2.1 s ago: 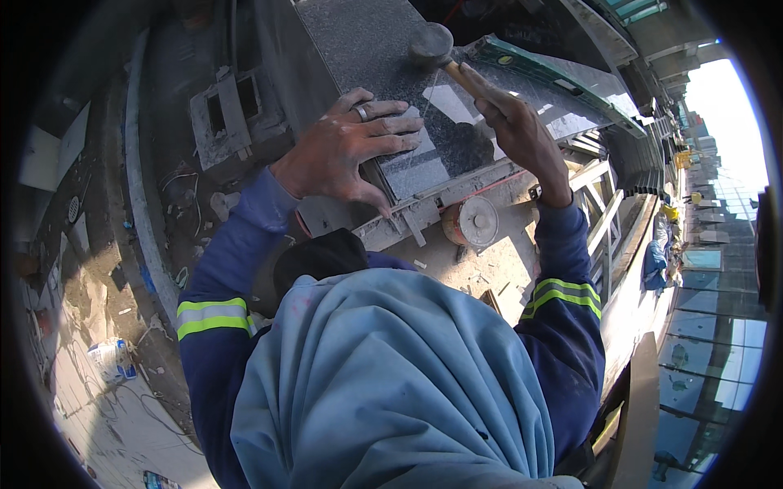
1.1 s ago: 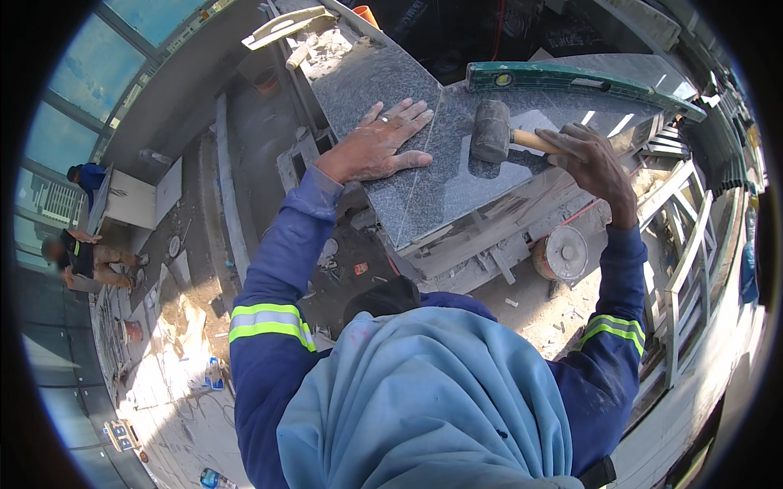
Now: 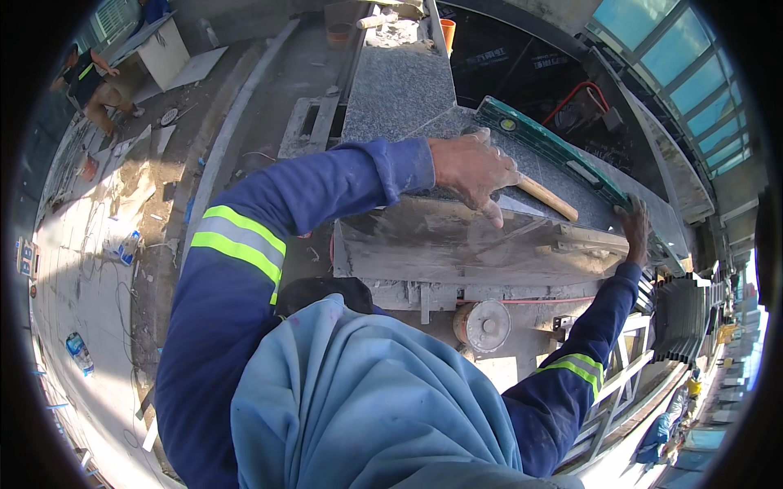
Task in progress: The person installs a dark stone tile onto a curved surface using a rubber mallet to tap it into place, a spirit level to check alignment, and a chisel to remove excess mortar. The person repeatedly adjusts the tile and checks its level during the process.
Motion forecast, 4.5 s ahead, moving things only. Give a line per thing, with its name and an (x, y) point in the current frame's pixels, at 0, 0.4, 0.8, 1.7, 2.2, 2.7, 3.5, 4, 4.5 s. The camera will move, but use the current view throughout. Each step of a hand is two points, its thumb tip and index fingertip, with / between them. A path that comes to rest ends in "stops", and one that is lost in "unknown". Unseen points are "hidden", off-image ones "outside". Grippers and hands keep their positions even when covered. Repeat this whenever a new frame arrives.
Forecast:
rubber mallet with wooden handle: (520, 181) (508, 182) (292, 65) (287, 136) (297, 143) (290, 164) (299, 175) (293, 180) (298, 183)
long green spirit level: (582, 170) (567, 165) (509, 154) (440, 124) (435, 118) (441, 162) (443, 142) (432, 150) (424, 150)
left hand: (497, 210)/(512, 166) (488, 193)/(490, 172) (282, 95)/(278, 73) (282, 147)/(280, 149) (290, 158)/(288, 161) (283, 175)/(280, 178) (293, 185)/(288, 188) (289, 191)/(282, 195) (290, 194)/(281, 196)
right hand: (616, 210)/(628, 192) (588, 188)/(595, 172) (511, 167)/(521, 144) (430, 159)/(462, 142) (422, 126)/(462, 123) (420, 225)/(473, 197) (442, 232)/(466, 182) (430, 229)/(457, 176) (427, 231)/(453, 179)

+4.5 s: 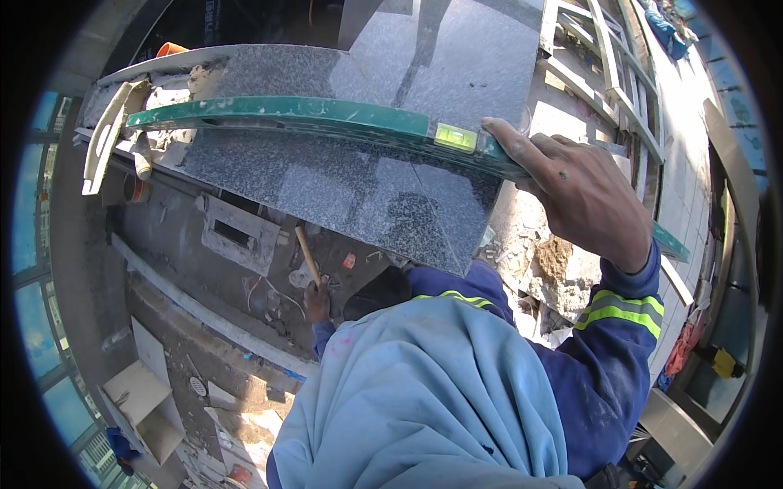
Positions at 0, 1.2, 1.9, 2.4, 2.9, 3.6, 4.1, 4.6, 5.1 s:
rubber mallet with wooden handle: (312, 265) (318, 269) (317, 270) (309, 271) (249, 308) (301, 278) (465, 172) (406, 52) (395, 80)
long green spirit level: (410, 127) (411, 123) (408, 116) (533, 44) outside outside outside stops
left hand: (324, 278)/(322, 287) (329, 278)/(328, 287) (328, 279)/(325, 284) (322, 284)/(319, 288) (274, 312)/(268, 307) (321, 330)/(280, 298) (440, 201)/(425, 179) (460, 235)/(431, 190) (433, 227)/(429, 198)
right hand: (528, 178)/(491, 117) (538, 192)/(535, 97) (523, 193)/(522, 112) (578, 111)/(586, 86) (557, 10)/(557, 4) outside (490, 167)/(440, 123) (487, 98)/(451, 57) (484, 111)/(451, 85)

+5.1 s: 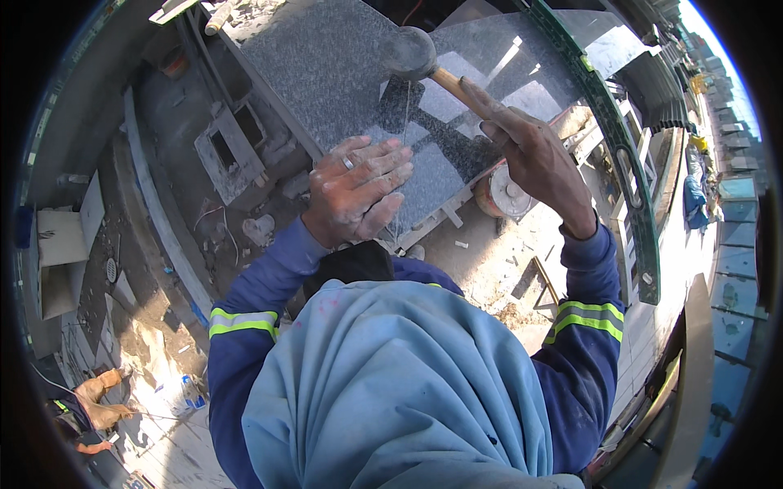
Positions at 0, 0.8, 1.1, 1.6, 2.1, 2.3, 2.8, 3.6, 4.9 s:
rubber mallet with wooden handle: (434, 73) (435, 77) (426, 78) (429, 82) (434, 72) (446, 60) (435, 79) (423, 95) (483, 47)
left hand: (395, 192)/(406, 171) (321, 52)/(313, 58) (282, 9)/(263, 20) (275, 8)/(254, 25) (267, 15)/(252, 21) (260, 17)/(244, 23) (259, 12)/(250, 15) (262, 12)/(247, 19) (291, 28)/(271, 20)
right hand: (487, 132)/(473, 100) (483, 136)/(467, 89) (478, 137)/(463, 91) (475, 140)/(459, 92) (482, 130)/(469, 86) (486, 132)/(472, 86) (484, 141)/(471, 92) (473, 162)/(450, 110) (463, 100)/(470, 62)

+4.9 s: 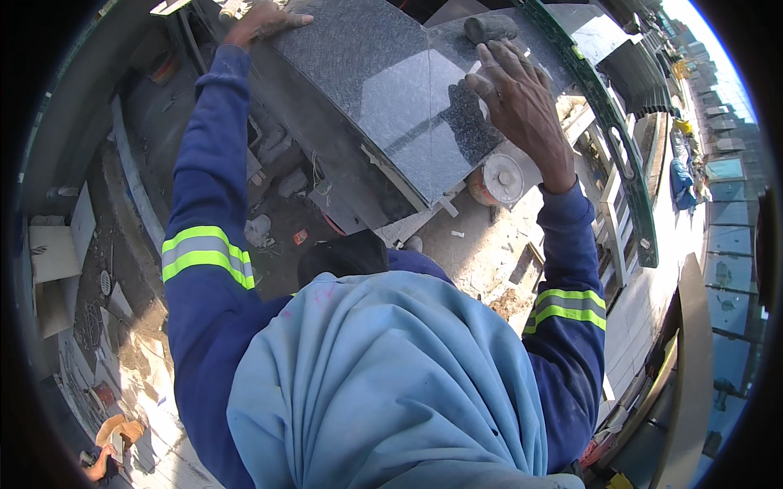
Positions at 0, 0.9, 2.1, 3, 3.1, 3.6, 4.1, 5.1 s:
rubber mallet with wooden handle: (499, 37) (512, 52) (440, 91) (448, 87) (470, 65) (504, 49) (504, 69) (501, 61)
left hand: (299, 20)/(276, 13) (307, 11)/(287, 14) (325, 30)/(300, 31) (334, 30)/(305, 29) (328, 31)/(303, 28) (321, 28)/(295, 30) (313, 31)/(289, 32) (308, 27)/(283, 29)
right hand: (475, 84)/(480, 51) (411, 185)/(414, 123) (450, 128)/(463, 87) (458, 113)/(478, 94) (467, 99)/(488, 82) (508, 80)/(521, 53) (403, 102)/(440, 68) (499, 81)/(519, 69)

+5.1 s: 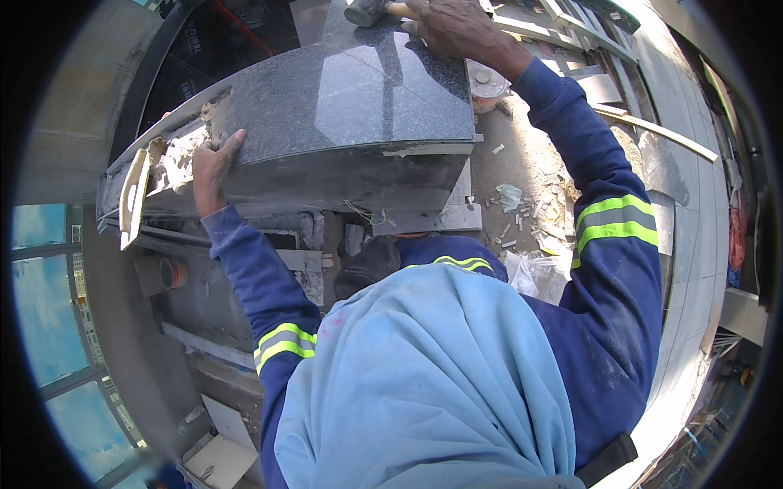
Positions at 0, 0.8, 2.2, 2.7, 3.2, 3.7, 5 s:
rubber mallet with wooden handle: (389, 9) (421, 84) outside outside stops
left hand: (245, 134)/(230, 155) (248, 131)/(234, 153) (238, 132)/(232, 153) (227, 139)/(232, 156) (229, 139)/(235, 149) (231, 144)/(239, 137) (263, 148)/(257, 132)
right hand: (405, 21)/(404, 0) (459, 105)/(417, 70) (421, 12)/outside (357, 119)/(335, 80) (356, 105)/(346, 61) (314, 86)/(324, 25) (208, 108)/(205, 105)

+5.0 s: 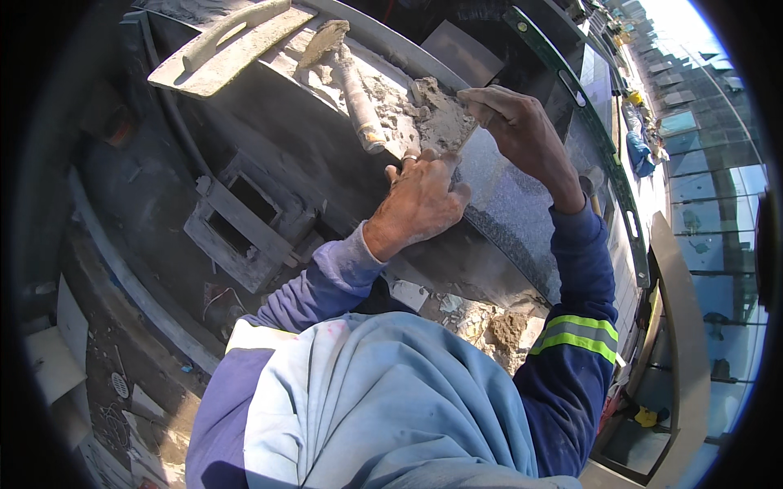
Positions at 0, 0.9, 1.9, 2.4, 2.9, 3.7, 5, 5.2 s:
right hand: (473, 113)/(462, 96) (392, 86)/(380, 80) (372, 84)/(373, 77) (399, 86)/(393, 78) (473, 136)/(465, 127) (469, 134)/(471, 127) (481, 150)/(465, 153) (459, 113)/(442, 110)

